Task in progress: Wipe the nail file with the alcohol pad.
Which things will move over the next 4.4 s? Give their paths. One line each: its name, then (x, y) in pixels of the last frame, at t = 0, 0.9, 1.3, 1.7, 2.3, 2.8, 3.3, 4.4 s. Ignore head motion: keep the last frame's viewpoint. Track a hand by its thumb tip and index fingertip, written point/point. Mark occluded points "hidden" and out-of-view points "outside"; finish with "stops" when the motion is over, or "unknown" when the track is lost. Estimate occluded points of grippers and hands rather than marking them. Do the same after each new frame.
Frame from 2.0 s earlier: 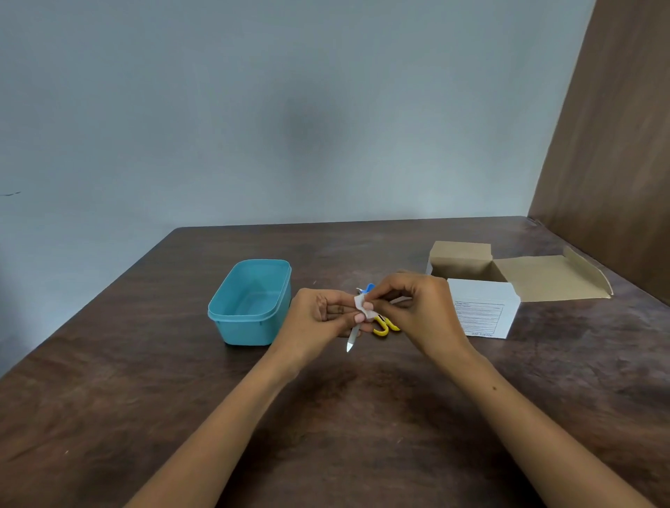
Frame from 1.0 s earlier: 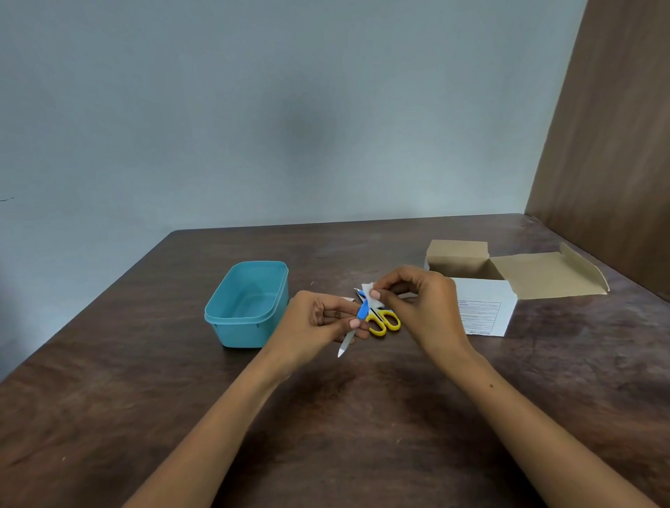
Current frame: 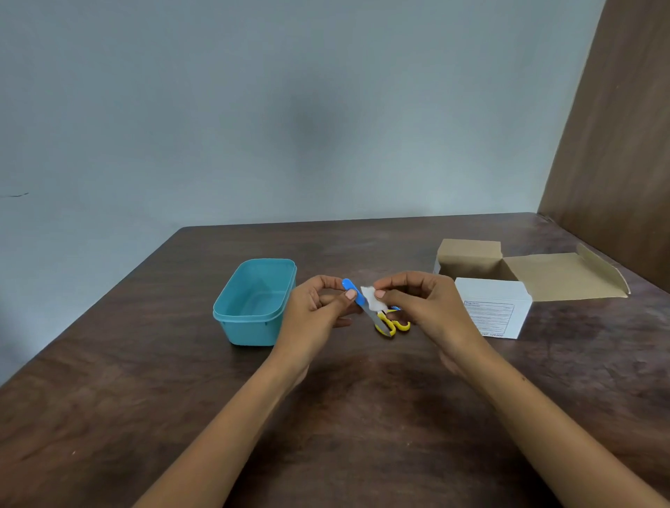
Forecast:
metal nail file with blue handle: (365, 307) (363, 301) (367, 301) (369, 293) (359, 291) (363, 294) (363, 295) (354, 284)
white alcohol pad: (373, 299) (365, 303) (369, 304) (379, 289) (363, 292) (369, 292) (369, 295) (388, 294)
left hand: (353, 290)/(354, 285) (357, 292)/(355, 290) (358, 291)/(359, 286) (351, 282)/(353, 285) (345, 279)/(345, 281) (348, 282)/(348, 286) (346, 283)/(344, 287) (336, 276)/(334, 275)
right hand: (379, 294)/(375, 288) (359, 306)/(366, 305) (365, 308)/(371, 307) (379, 290)/(378, 287) (366, 293)/(359, 287) (368, 293)/(371, 292) (369, 298)/(374, 297) (384, 294)/(386, 294)

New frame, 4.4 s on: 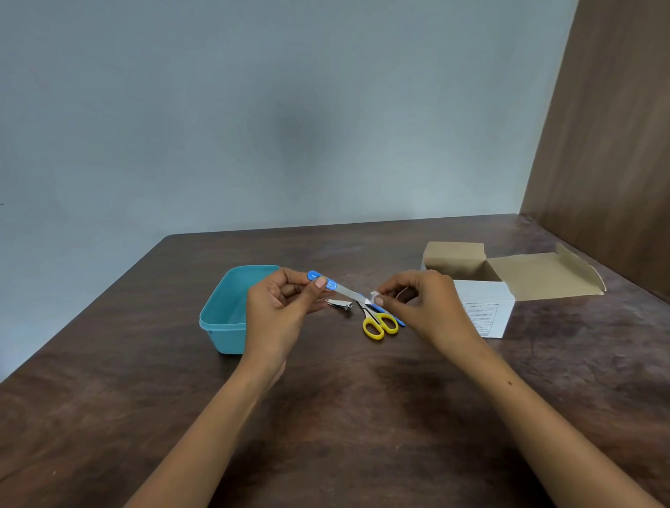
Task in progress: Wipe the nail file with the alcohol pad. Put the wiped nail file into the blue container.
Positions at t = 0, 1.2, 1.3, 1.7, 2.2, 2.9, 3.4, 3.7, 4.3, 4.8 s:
metal nail file with blue handle: (341, 289) (352, 300) (352, 300) (350, 298) (350, 298) (349, 296) (347, 295) (343, 291) (244, 254) (266, 299)
white alcohol pad: (375, 297) (360, 294) (362, 294) (364, 291) (366, 289) (366, 288) (377, 285) (386, 286) (355, 300) (357, 301)
left hand: (323, 281)/(321, 280) (346, 303)/(348, 294) (347, 303)/(349, 294) (344, 300)/(346, 292) (344, 299)/(346, 291) (344, 297)/(345, 290) (339, 297)/(342, 289) (331, 292)/(334, 283) (249, 251)/(257, 249) (264, 278)/(269, 278)
right hand: (372, 297)/(374, 298) (359, 293)/(362, 295) (362, 292)/(365, 295) (367, 290)/(369, 292) (367, 288)/(371, 294) (368, 288)/(371, 294) (380, 280)/(380, 286) (387, 278)/(390, 285) (358, 299)/(359, 301) (360, 301)/(362, 303)

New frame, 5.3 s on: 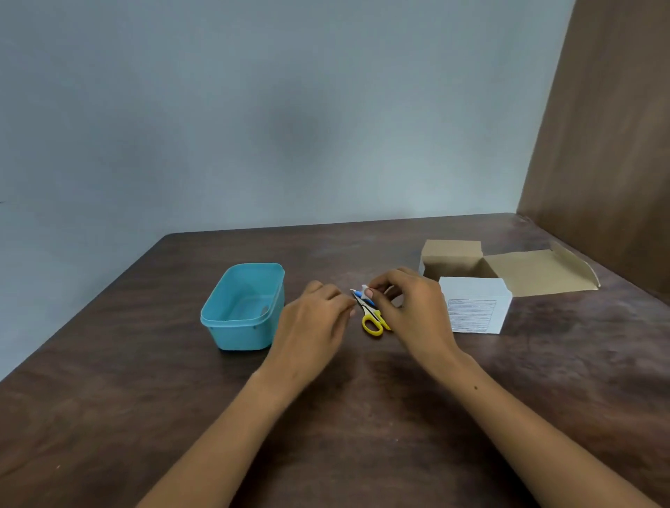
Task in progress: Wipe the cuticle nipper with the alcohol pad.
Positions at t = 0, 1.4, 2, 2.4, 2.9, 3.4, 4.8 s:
white alcohol pad: (365, 291) (369, 295) (365, 293) (366, 298) (346, 297) (349, 300) (357, 300)
silver cuticle nipper (nail clipper): hidden (344, 314) (346, 311) (348, 311) (344, 301) (347, 301) (347, 307)
left hand: (352, 306)/(352, 306) (343, 310)/(349, 294) (346, 307)/(346, 289) (348, 304)/(352, 290) (339, 297)/(340, 286) (339, 295)/(342, 284) (354, 313)/(350, 288)
right hand: (366, 289)/(368, 291) (379, 289)/(362, 286) (370, 291)/(362, 292) (367, 296)/(364, 290) (354, 300)/(343, 294) (357, 299)/(347, 297) (352, 306)/(354, 296)

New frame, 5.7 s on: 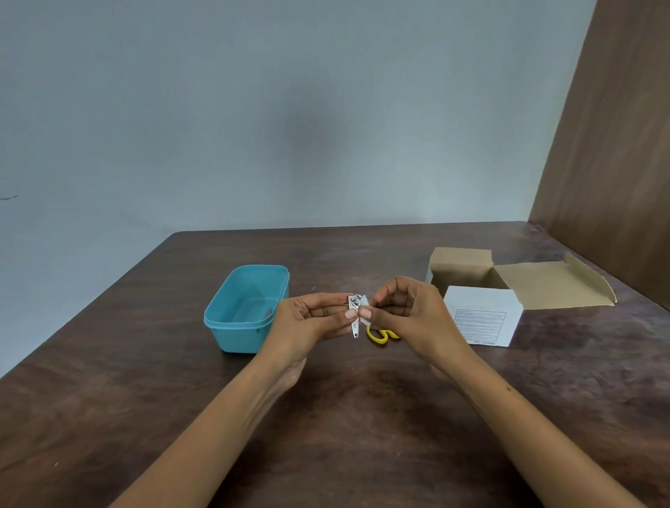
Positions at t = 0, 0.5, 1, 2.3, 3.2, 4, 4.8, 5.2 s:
white alcohol pad: (364, 307) (362, 312) (359, 297) (354, 310) (366, 291) (365, 296) (370, 302) (358, 300)
left hand: (354, 315)/(354, 297) (356, 305)/(354, 292) (356, 301)/(367, 296) (347, 301)/(359, 295) (353, 305)/(350, 292) (358, 318)/(360, 303) (358, 314)/(360, 303) (354, 304)/(367, 302)
right hand: (359, 313)/(374, 305) (363, 316)/(377, 314) (369, 300)/(361, 293) (365, 309)/(353, 304) (378, 292)/(372, 291) (372, 296)/(367, 293) (373, 299)/(370, 296) (364, 301)/(360, 289)

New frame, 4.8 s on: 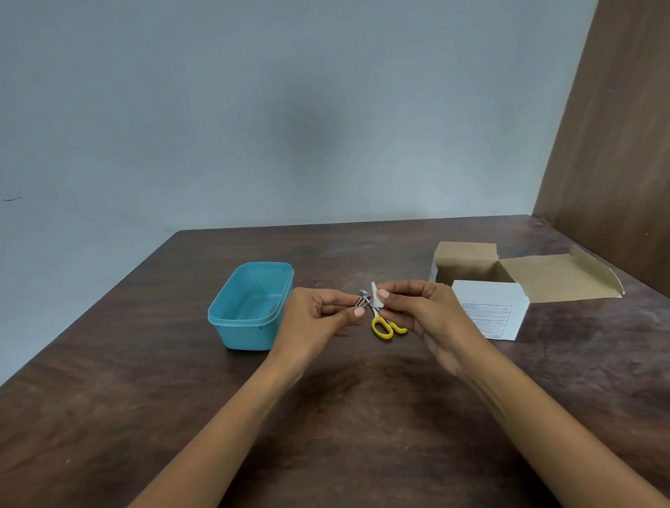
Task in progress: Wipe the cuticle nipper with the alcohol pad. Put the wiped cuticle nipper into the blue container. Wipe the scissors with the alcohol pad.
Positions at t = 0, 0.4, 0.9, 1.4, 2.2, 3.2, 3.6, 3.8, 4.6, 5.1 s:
white alcohol pad: (375, 296) (363, 295) (363, 303) (357, 308) (365, 296) (377, 293) (387, 291) (385, 295) (381, 308) (378, 311)
silver cuticle nipper (nail clipper): (362, 303) (359, 305) (360, 304) (351, 294) (330, 274) hidden hidden hidden hidden hidden
small yellow-handled scissors: (382, 320) (382, 320) (382, 320) (382, 320) (382, 320) (382, 320) (387, 317) (373, 327) (352, 332) (360, 305)
left hand: (363, 309)/(365, 298) (360, 300)/(372, 296) (359, 299)/(372, 298) (349, 288)/(360, 289) (329, 273)/(331, 264) (335, 287)/(336, 288) (398, 338)/(403, 315) (387, 340)/(384, 327) (368, 340)/(353, 317) (373, 328)/(358, 300)
right hand: (378, 294)/(376, 291) (369, 296)/(365, 284) (365, 300)/(360, 292) (359, 308)/(356, 300) (369, 295)/(369, 295) (384, 293)/(382, 293) (393, 289)/(389, 289) (393, 293)/(388, 292) (380, 301)/(380, 295) (375, 308)/(376, 304)

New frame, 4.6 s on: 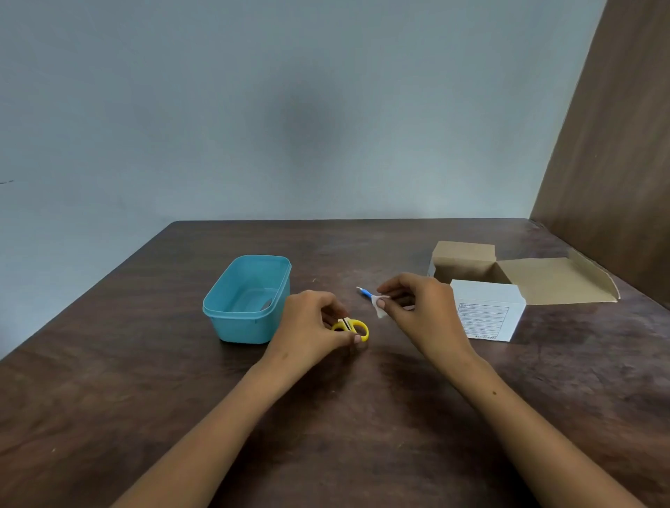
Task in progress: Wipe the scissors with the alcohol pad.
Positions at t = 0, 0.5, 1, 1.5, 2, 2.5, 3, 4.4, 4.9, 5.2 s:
white alcohol pad: (378, 306) (375, 308) (379, 302) (359, 302) (369, 304) (378, 299) (367, 308) (354, 303) (352, 306) (377, 276)
small yellow-handled scissors: (349, 328) (358, 301) (357, 291) (368, 305) (371, 304) (358, 288) (352, 294) (349, 301) (347, 296) (350, 293)
left hand: (364, 337)/(349, 314) (369, 325)/(355, 296) (349, 303)/(352, 301) (357, 305)/(363, 302) (358, 303)/(367, 300) (342, 293)/(350, 290) (339, 292)/(347, 291) (338, 296)/(345, 298) (339, 291)/(346, 292) (340, 289)/(347, 288)
right hand: (377, 298)/(378, 292) (372, 306)/(374, 302) (374, 298)/(376, 295) (364, 302)/(357, 296) (367, 303)/(363, 295) (378, 290)/(377, 291) (367, 301)/(365, 296) (364, 310)/(353, 307) (356, 311)/(347, 307) (381, 278)/(380, 276)

